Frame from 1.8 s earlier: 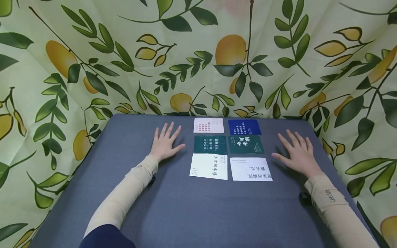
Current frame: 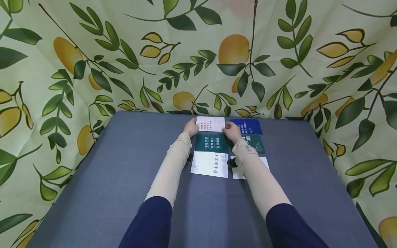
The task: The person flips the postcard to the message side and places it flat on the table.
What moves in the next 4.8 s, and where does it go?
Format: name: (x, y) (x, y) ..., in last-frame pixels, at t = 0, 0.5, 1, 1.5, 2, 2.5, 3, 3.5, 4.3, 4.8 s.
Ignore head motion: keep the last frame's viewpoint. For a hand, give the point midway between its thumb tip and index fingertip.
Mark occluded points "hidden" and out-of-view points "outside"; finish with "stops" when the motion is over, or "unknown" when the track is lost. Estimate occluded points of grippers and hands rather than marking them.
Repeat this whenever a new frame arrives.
right hand: (227, 126) (228, 127) (230, 126) (230, 123) (229, 117) (231, 119) (230, 122) (230, 121) (230, 119) (228, 122)

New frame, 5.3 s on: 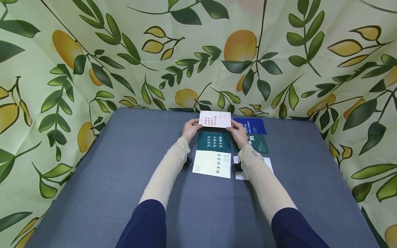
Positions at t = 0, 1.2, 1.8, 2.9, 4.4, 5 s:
left hand: (203, 122) (202, 114) (202, 116) (203, 126) (233, 111) (234, 116)
right hand: (231, 123) (234, 117) (233, 120) (228, 130) (276, 114) (276, 120)

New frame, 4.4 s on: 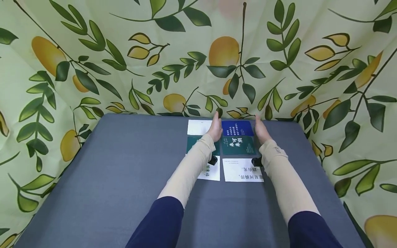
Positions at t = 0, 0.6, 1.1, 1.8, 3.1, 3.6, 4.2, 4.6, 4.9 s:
left hand: (220, 114) (221, 118) (220, 118) (220, 116) (227, 129) (226, 137) (227, 134) (225, 130) (222, 126)
right hand: (261, 116) (261, 122) (266, 122) (260, 117) (254, 127) (253, 131) (253, 132) (254, 131) (249, 126)

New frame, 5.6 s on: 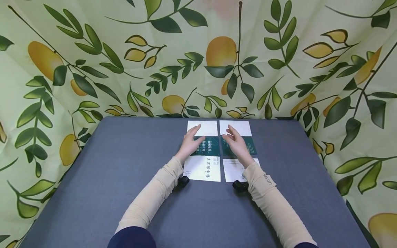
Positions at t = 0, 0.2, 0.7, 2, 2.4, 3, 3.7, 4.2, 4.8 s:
green postcard with small text: (205, 146) (205, 146) (203, 146) (201, 140) (202, 139) (201, 133) (202, 132) (201, 140) (201, 145)
right hand: (229, 130) (224, 135) (219, 142) (221, 137) (222, 135) (221, 135) (222, 135) (220, 143) (218, 149)

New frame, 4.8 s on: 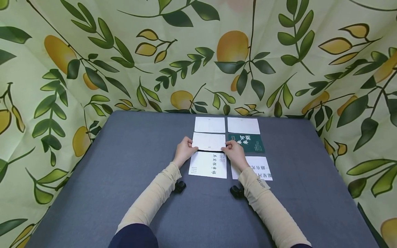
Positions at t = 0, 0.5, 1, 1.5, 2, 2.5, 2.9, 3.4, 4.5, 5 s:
left hand: (196, 147) (196, 148) (196, 147) (206, 138) (230, 136) (237, 143) (239, 145) (237, 142) (232, 140) (232, 139)
right hand: (226, 146) (226, 148) (226, 146) (233, 138) (257, 132) (266, 142) (266, 144) (266, 146) (271, 142) (273, 142)

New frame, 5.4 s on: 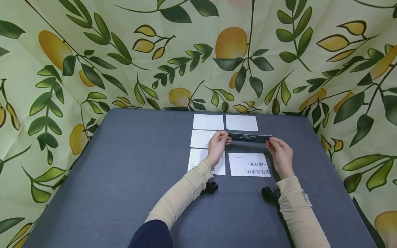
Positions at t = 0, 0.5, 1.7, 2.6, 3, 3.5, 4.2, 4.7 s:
white postcard with green text: (198, 158) (198, 158) (198, 158) (198, 158) (198, 158) (198, 158) (208, 162) (205, 162)
left hand: (231, 135) (235, 137) (235, 143) (234, 142) (235, 139) (221, 143) (201, 158) (195, 159)
right hand: (272, 138) (270, 137) (263, 142) (264, 141) (262, 141) (246, 147) (224, 160) (222, 162)

